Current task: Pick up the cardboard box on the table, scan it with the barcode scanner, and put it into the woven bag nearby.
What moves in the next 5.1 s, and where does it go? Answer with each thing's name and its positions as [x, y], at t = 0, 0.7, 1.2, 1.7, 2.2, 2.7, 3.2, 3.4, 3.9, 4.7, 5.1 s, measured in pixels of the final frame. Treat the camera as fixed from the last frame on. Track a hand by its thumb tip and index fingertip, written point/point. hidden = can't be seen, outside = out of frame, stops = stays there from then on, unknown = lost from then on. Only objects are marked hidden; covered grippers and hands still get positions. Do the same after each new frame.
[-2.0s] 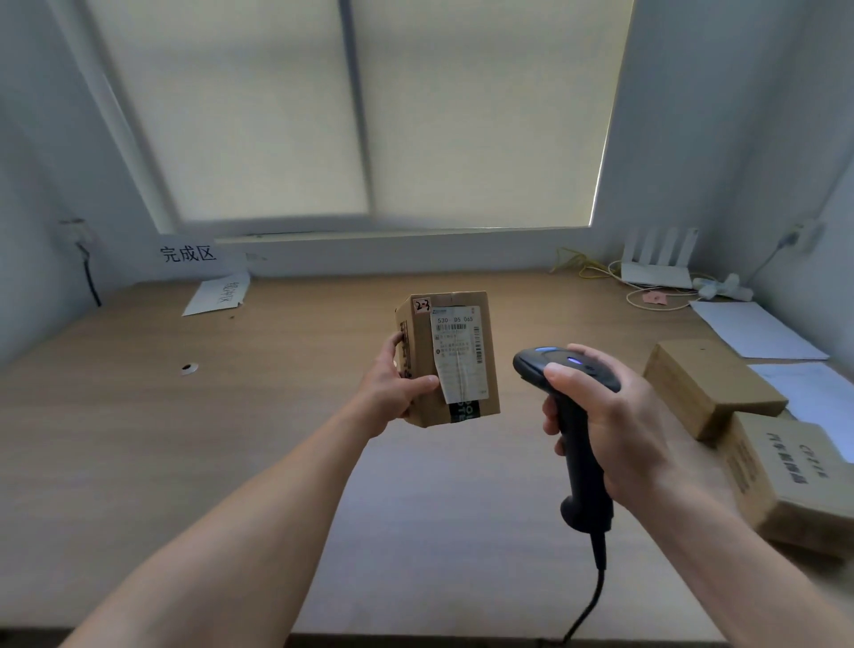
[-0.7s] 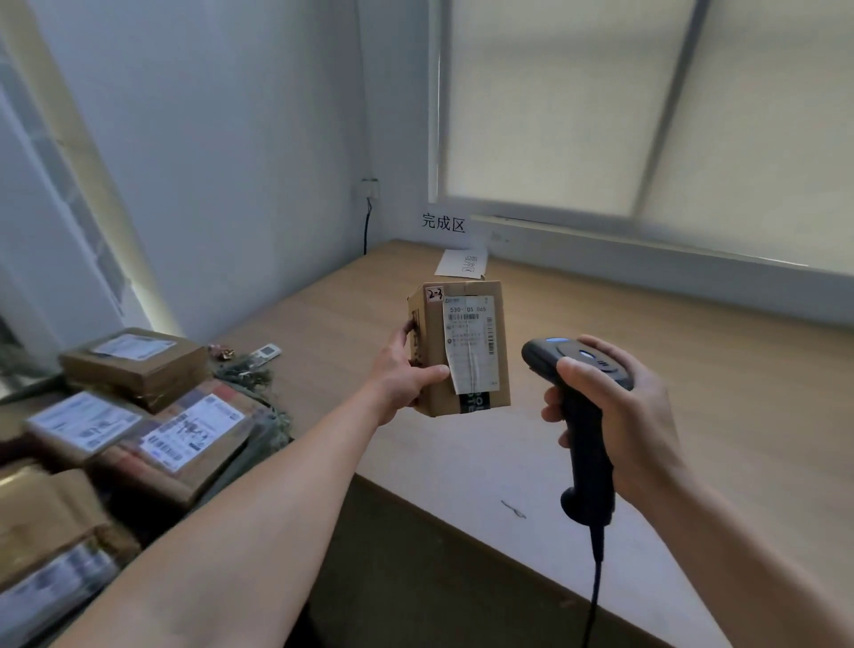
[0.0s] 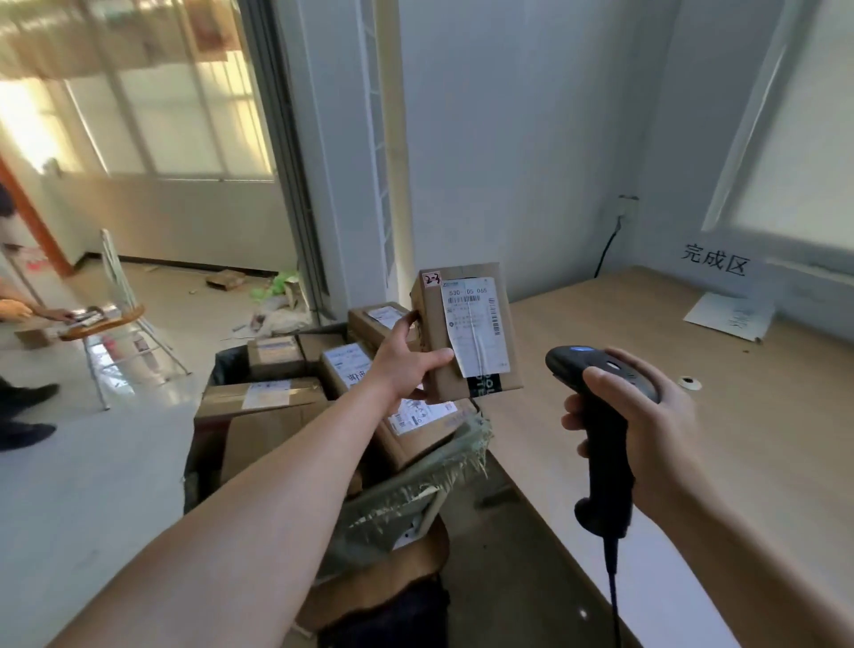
black barcode scanner: [606, 438] [457, 372] [401, 356] [396, 356] [381, 357] [478, 386] outside hidden hidden hidden hidden
cardboard box with black tape: [464, 333] [294, 327] [278, 338] [275, 339] [278, 345] [270, 340] hidden hidden hidden hidden hidden
left hand: [450, 352]/[425, 315] [280, 330]/[274, 322] [275, 339]/[270, 346] [274, 340]/[270, 344] [256, 326]/[250, 339] [370, 308]/[367, 298] [733, 430]/[712, 398] outside unknown
right hand: [582, 374]/[594, 342] [434, 332]/[445, 312] [390, 323]/[386, 308] [383, 322]/[388, 307] [368, 323]/[373, 307] [463, 341]/[477, 321] outside unknown

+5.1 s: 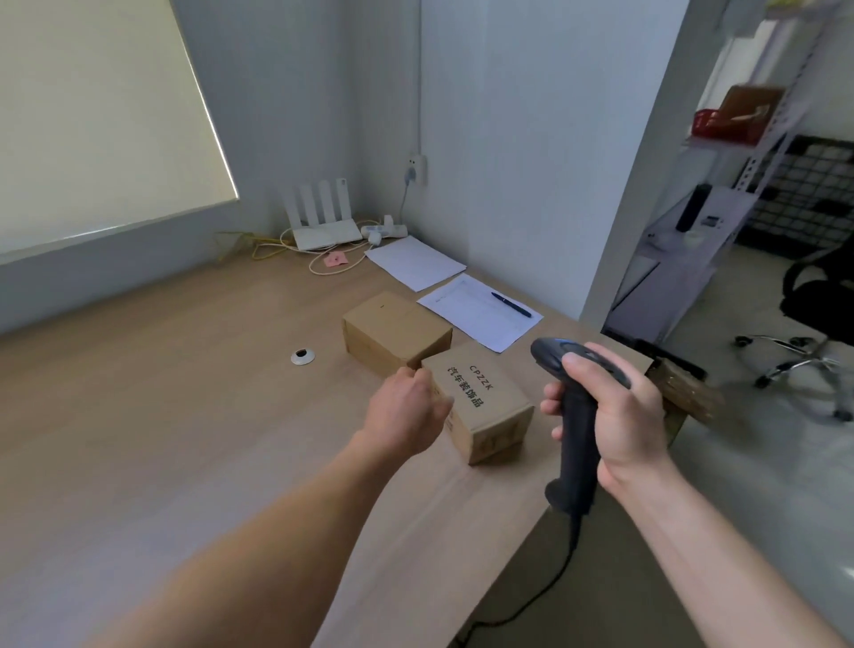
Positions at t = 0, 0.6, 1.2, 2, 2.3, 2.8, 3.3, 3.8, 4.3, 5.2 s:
black barcode scanner: [579, 424] [602, 384] [569, 406] [144, 598] [102, 627] [120, 645] outside outside hidden hidden
printed cardboard box labeled 3753: [478, 401] [478, 389] [457, 426] [120, 618] [112, 622] [61, 618] outside outside hidden hidden
left hand: [448, 394]/[426, 388] [531, 390]/[486, 380] [502, 454]/[464, 417] outside/[21, 647] outside/[72, 638] outside outside outside unknown
right hand: [563, 355]/[570, 350] [587, 341]/[579, 335] [550, 361]/[545, 357] [71, 547]/[132, 490] [10, 579]/[90, 512] [22, 596]/[103, 515] outside unknown

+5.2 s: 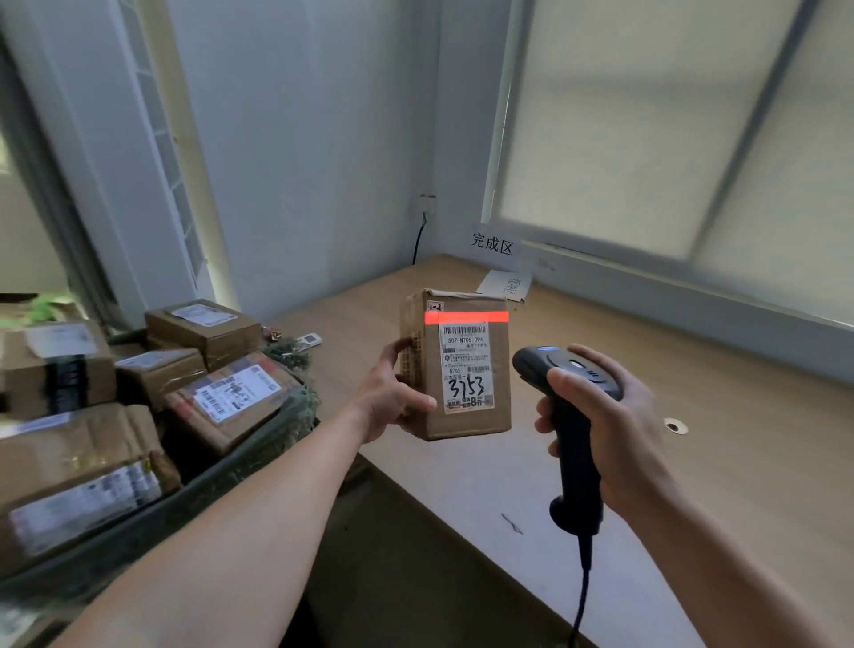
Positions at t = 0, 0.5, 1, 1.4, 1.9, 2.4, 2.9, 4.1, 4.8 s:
black barcode scanner: [572, 437] [501, 426] [471, 408] [454, 389] [363, 350] [310, 328] [299, 317] [323, 325] [499, 363]
printed cardboard box labeled 3753: [456, 365] [379, 362] [342, 356] [301, 348] [178, 303] [151, 293] [153, 279] [121, 290] [153, 305]
left hand: [437, 405]/[419, 343] [366, 401]/[345, 344] [333, 399]/[304, 343] [292, 386]/[260, 355] [172, 316]/[155, 322] [139, 288]/[134, 306] [142, 286]/[132, 295] [194, 300]/[193, 294] [389, 308]/[382, 295]
right hand: [552, 379]/[562, 340] [473, 372]/[476, 339] [436, 359]/[441, 322] [425, 345]/[427, 311] [337, 316]/[345, 291] [289, 296]/[299, 277] [279, 287]/[287, 269] [307, 295]/[316, 274] [486, 322]/[497, 303]

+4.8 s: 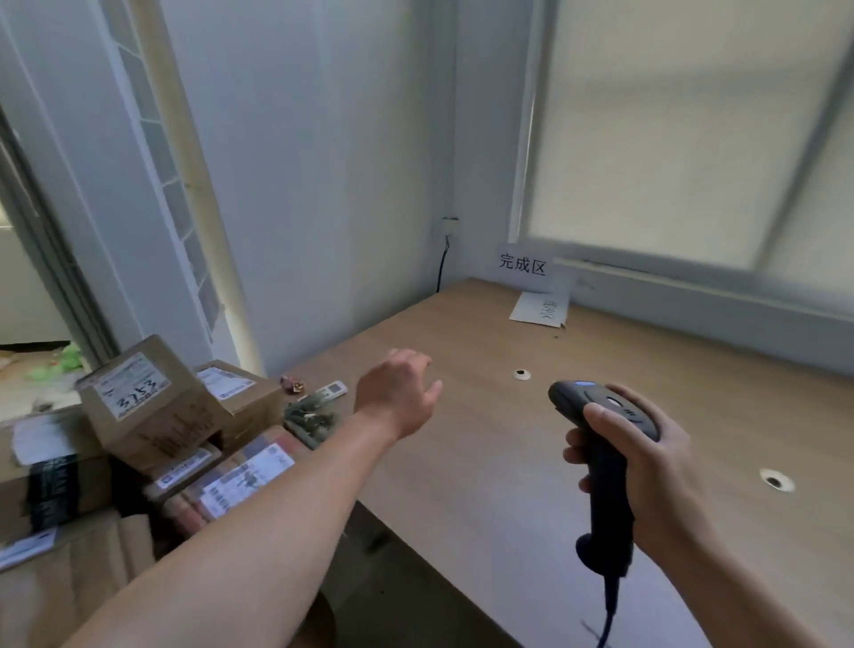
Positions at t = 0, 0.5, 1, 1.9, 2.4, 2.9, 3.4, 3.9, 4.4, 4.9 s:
black barcode scanner: [607, 473] outside hidden hidden hidden hidden hidden outside outside outside
left hand: [438, 378]/[427, 359] outside outside outside outside outside outside outside outside outside
right hand: [582, 414]/[591, 382] outside unknown

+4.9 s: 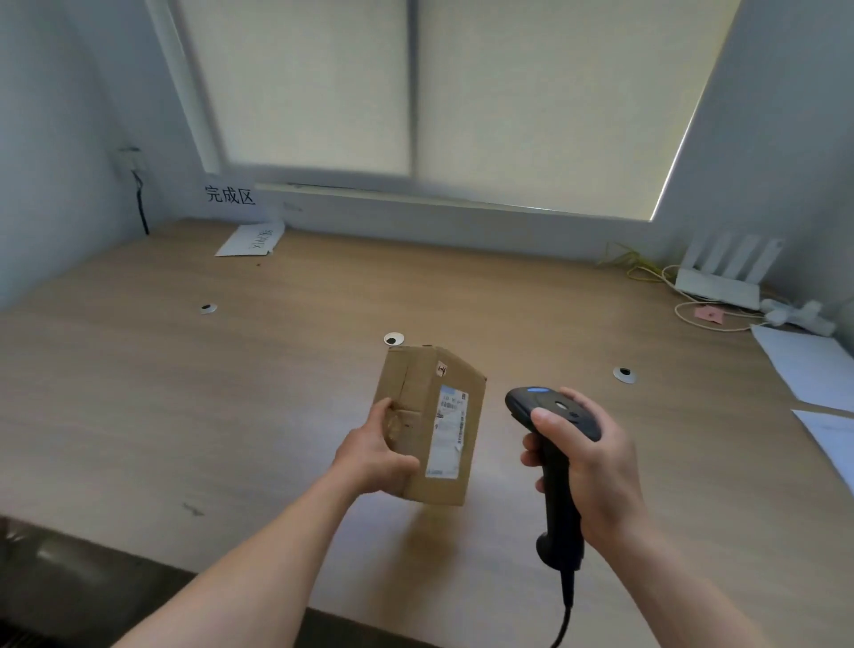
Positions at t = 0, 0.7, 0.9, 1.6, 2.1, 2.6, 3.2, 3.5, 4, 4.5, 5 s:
black barcode scanner: [556, 472] [578, 441] [584, 445] [591, 442] [596, 446] [604, 459] [488, 480] [244, 519] outside outside outside
plain cardboard box with white label: [428, 425] [423, 368] [418, 361] [392, 350] [374, 348] [353, 350] [242, 374] [95, 410] outside outside outside
left hand: [415, 463]/[391, 400] [419, 426]/[373, 362] [410, 423]/[368, 358] [383, 410]/[340, 348] [369, 410]/[322, 349] [346, 416]/[296, 353] [228, 452]/[174, 387] [52, 506]/[1, 429] outside outside outside
right hand: [535, 417]/[545, 385] [549, 383]/[546, 345] [554, 387]/[548, 344] [557, 387]/[548, 337] [562, 393]/[546, 339] [573, 407]/[550, 347] [446, 436]/[437, 353] [171, 472]/[210, 376] outside outside outside

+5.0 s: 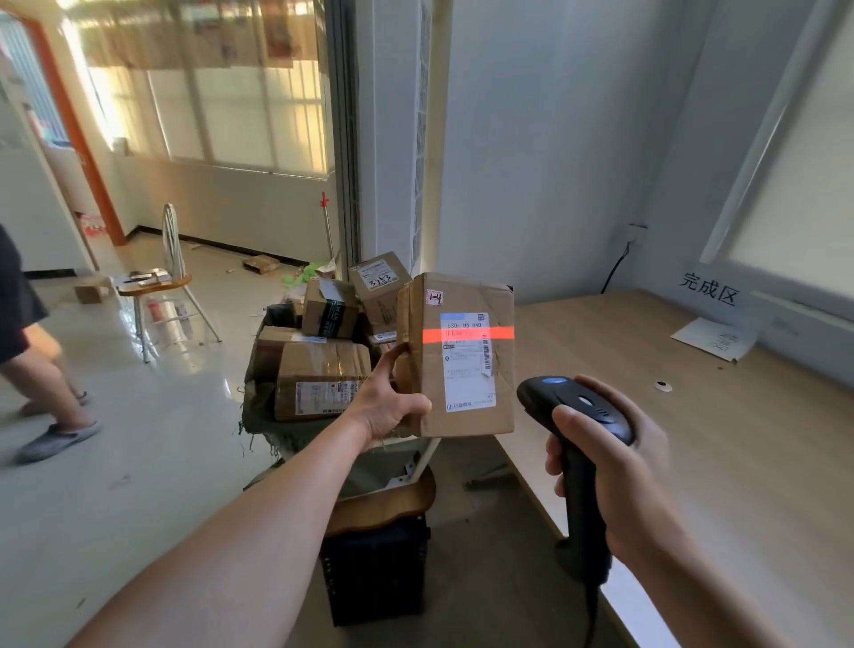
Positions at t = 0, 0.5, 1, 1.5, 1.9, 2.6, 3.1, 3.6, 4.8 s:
black barcode scanner: [579, 473] [600, 445] [549, 417] [497, 401] [475, 389] [456, 377] [462, 368] [475, 369] [462, 364]
plain cardboard box with white label: [456, 354] [461, 346] [439, 329] [418, 319] [410, 314] [401, 302] [405, 296] [408, 297] [390, 290]
left hand: [436, 402]/[421, 347] [447, 393]/[425, 344] [419, 375]/[402, 326] [394, 361]/[385, 312] [381, 357]/[375, 309] [373, 343]/[369, 294] [379, 335]/[375, 289] [380, 336]/[377, 291] [364, 325]/[361, 287]
right hand: [548, 414]/[566, 372] [569, 392]/[582, 354] [524, 369]/[538, 333] [480, 355]/[491, 322] [459, 344]/[468, 312] [428, 334]/[457, 298] [439, 327]/[461, 297] [446, 332]/[472, 297] [443, 332]/[458, 298]

